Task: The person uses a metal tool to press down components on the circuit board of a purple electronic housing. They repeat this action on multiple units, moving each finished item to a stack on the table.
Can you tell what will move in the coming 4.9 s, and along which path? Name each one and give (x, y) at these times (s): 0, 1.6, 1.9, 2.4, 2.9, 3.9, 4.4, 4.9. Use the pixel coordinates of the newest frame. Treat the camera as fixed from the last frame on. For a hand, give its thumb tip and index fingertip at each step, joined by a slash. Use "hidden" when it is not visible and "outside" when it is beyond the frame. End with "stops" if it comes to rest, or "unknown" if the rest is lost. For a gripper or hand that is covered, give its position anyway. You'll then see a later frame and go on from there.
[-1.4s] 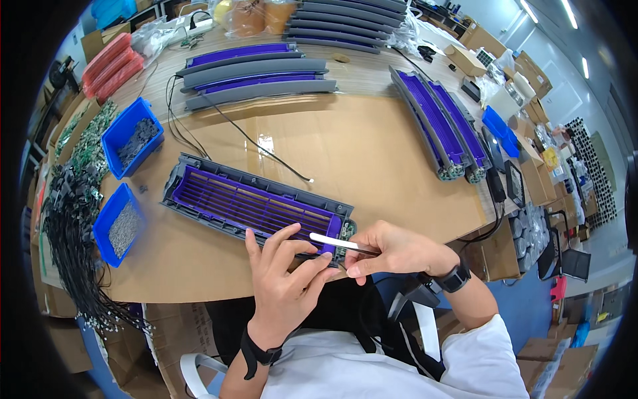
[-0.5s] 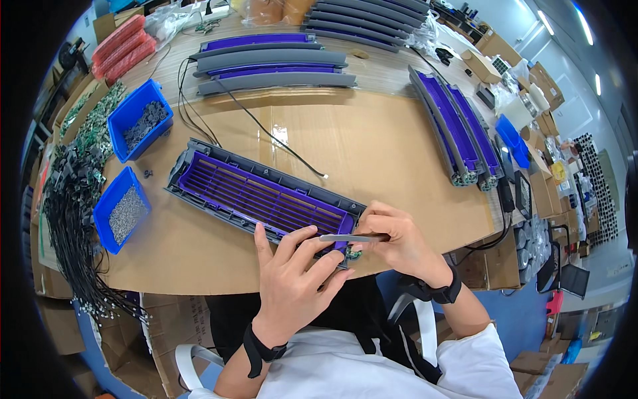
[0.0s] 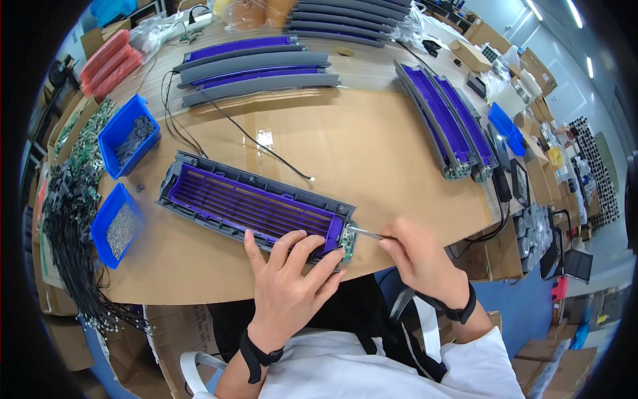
metal tweezers: (377, 235) hidden (415, 214) (403, 258) (395, 263) (349, 233) (348, 239) (323, 236)
left hand: (334, 273)/(337, 258) (339, 279)/(335, 261) (337, 272)/(317, 258) (335, 272)/(324, 259) (337, 274)/(326, 260) (337, 274)/(324, 263) (336, 268)/(324, 255) (340, 273)/(331, 259)
right hand: (383, 247)/(373, 229) (383, 272)/(353, 242) (384, 233)/(375, 219) (360, 265)/(357, 251) (351, 271)/(354, 257) (340, 249)/(341, 248) (363, 248)/(362, 238) (344, 243)/(340, 237)

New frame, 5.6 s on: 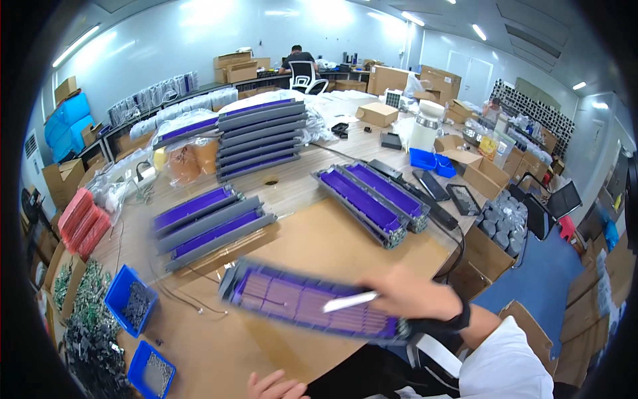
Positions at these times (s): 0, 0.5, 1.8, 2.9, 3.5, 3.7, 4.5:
metal tweezers: (353, 300) (404, 181) (316, 305) (322, 351) (305, 378) (296, 374) (304, 397)
purple and gray housing: (314, 302) (389, 185) stops
purple and gray housing: (219, 237) (219, 237) (275, 296) (306, 337) (308, 332) stops
left hand: (304, 390)/(303, 384) (256, 371)/(254, 366) (251, 371)/(248, 367) (313, 395)/(258, 357) (301, 387)/(283, 374) (301, 388)/(287, 376) (301, 391)/(292, 381)
right hand: (361, 298)/(362, 284) (410, 189)/(414, 181) (325, 286)/(319, 285) (335, 362)/(325, 358) (320, 371)/(305, 372) (315, 369)/(304, 372) (313, 378)/(312, 374)

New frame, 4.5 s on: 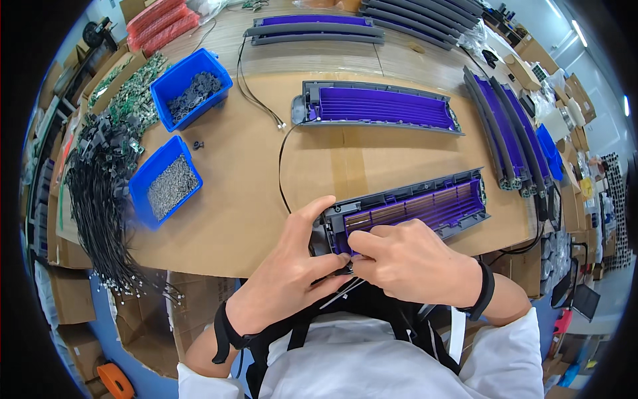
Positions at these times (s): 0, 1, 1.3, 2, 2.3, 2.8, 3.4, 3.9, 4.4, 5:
metal tweezers: (345, 291) (377, 269) (364, 272) (381, 263) (399, 263) (414, 259) (378, 261) (410, 265) (418, 226) (409, 230)
purple and gray housing: (404, 212) (394, 228) (384, 223) (381, 217) (380, 216) (376, 206) (345, 194) (352, 195) (343, 188) (335, 187)
left hand: (343, 281)/(344, 264) (313, 271)/(324, 257) (291, 261)/(308, 247) (331, 257)/(346, 249) (359, 257)/(373, 242) (342, 247)/(365, 235) (336, 243)/(355, 229) (359, 246)/(383, 239) (326, 235)/(354, 234) (392, 262)/(391, 248)
right hand: (371, 273)/(373, 267) (407, 253)/(389, 249) (393, 254)/(374, 248) (410, 249)/(391, 243) (423, 248)/(405, 242) (437, 244)/(418, 235) (408, 248)/(400, 239) (434, 255)/(416, 246) (420, 246)/(419, 249) (417, 240)/(414, 229)

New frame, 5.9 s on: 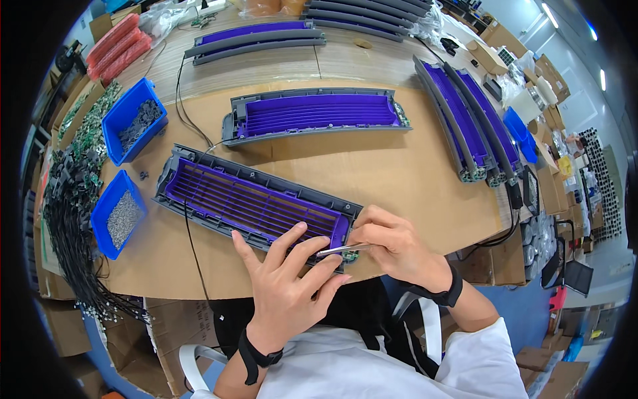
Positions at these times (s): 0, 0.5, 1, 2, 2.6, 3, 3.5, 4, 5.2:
metal tweezers: (347, 248) (344, 249) hidden hidden hidden (420, 213) (397, 251) (363, 223) (346, 244)
left hand: (341, 275)/(335, 265) (341, 275)/(341, 261) (339, 275)/(339, 259) (335, 266)/(336, 250) (331, 268)/(334, 253) (333, 267)/(317, 254) (335, 270)/(324, 259) (336, 275)/(325, 263) (337, 270)/(324, 255)
right hand: (362, 242)/(352, 240) (364, 242)/(357, 240) (387, 268)/(354, 237) (380, 263)/(349, 231) (372, 270)/(348, 235) (394, 228)/(384, 214) (363, 266)/(358, 261) (348, 249)/(351, 244) (357, 251)/(360, 244)

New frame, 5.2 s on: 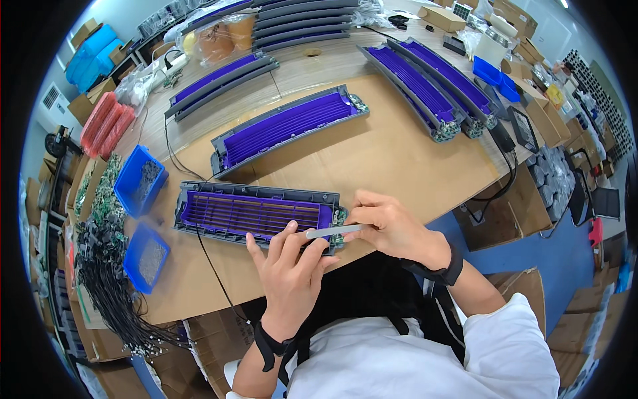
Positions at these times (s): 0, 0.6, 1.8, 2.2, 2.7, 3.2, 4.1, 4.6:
metal tweezers: (337, 230) hidden (281, 147) (255, 226) (263, 292) (278, 319) (285, 259) (306, 292)
purple and gray housing: (259, 216) (264, 218) (432, 82) stops
purple and gray housing: (287, 126) (287, 126) (276, 131) (281, 173) (291, 214) (303, 212) (308, 202) (312, 204)
left hand: (336, 256)/(321, 245) (342, 268)/(329, 253) (290, 274)/(288, 263) (282, 301)/(279, 293) (273, 287)/(235, 246) (293, 299)/(249, 241) (297, 279)/(288, 261) (297, 283)/(288, 267)
right hand: (349, 234)/(349, 227) (315, 215)/(315, 198) (294, 150)/(290, 131) (268, 232)/(268, 208) (278, 299)/(276, 285) (305, 301)/(291, 283) (314, 255)/(307, 251) (318, 264)/(316, 258)

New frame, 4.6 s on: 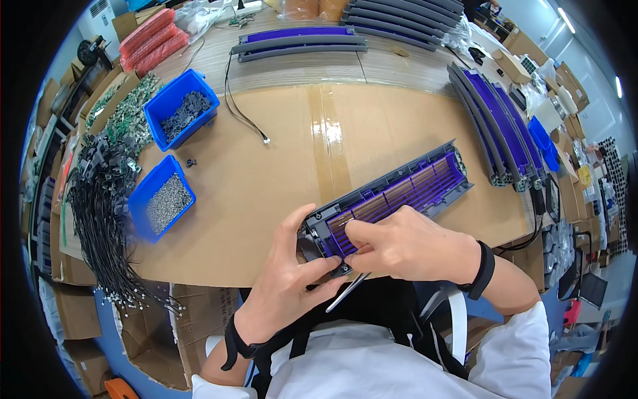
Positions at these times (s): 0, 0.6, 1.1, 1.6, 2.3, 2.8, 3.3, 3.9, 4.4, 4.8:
metal tweezers: (348, 291) (373, 275) (363, 273) (347, 279) (376, 263) (354, 278) (366, 268) (382, 272) (404, 263) (409, 228)
purple and gray housing: (387, 204) (393, 210) (371, 217) (361, 218) (347, 210) (329, 209) (331, 206) (329, 203) (329, 201) (317, 193)
left hand: (337, 279)/(335, 260) (334, 277)/(341, 258) (287, 271)/(303, 256) (279, 266)/(296, 240) (289, 245)/(303, 233) (331, 258)/(339, 240) (332, 252)/(337, 242) (350, 257)/(365, 244) (347, 253)/(372, 245) (318, 241)/(342, 235)
right hand: (369, 266)/(370, 259) (396, 253)/(373, 248) (383, 247)/(361, 239) (368, 252)/(358, 242) (399, 246)/(380, 236) (387, 255)/(379, 251) (393, 253)/(385, 247) (407, 254)/(401, 247) (423, 254)/(410, 244) (402, 249)/(400, 254)

